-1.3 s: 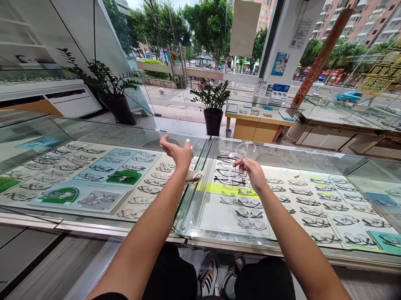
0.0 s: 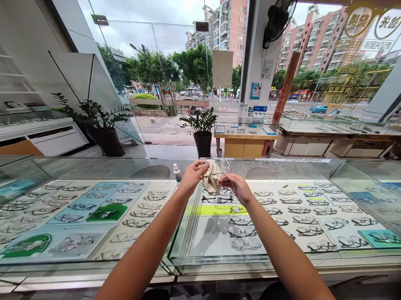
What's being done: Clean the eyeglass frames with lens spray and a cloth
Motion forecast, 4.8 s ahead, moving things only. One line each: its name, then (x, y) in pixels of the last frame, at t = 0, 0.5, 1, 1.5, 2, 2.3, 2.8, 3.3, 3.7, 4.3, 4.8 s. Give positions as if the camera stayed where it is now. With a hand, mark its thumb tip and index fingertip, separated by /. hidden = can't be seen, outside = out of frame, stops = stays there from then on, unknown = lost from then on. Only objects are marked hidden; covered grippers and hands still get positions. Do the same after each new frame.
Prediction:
beige cleaning cloth: (211, 177) (213, 178) (213, 179) (212, 181) (212, 178) (211, 182) (214, 179) (220, 188) stops
left hand: (212, 164)/(209, 164) (215, 172)/(214, 172) (213, 170)/(214, 177) (210, 170)/(213, 175) (215, 174)/(216, 176) (211, 170)/(212, 176) (211, 169)/(215, 174) (219, 176)/(225, 177) (225, 183)/(227, 183) (228, 183)/(229, 182) (222, 178)/(224, 186)
right hand: (226, 174)/(220, 182) (218, 182)/(213, 190) (213, 186)/(209, 194) (212, 187)/(210, 192) (216, 183)/(214, 190) (214, 187)/(212, 192) (216, 183)/(214, 189) (230, 171)/(224, 175) (225, 173)/(218, 175) (227, 171)/(221, 173) (225, 173)/(218, 175)

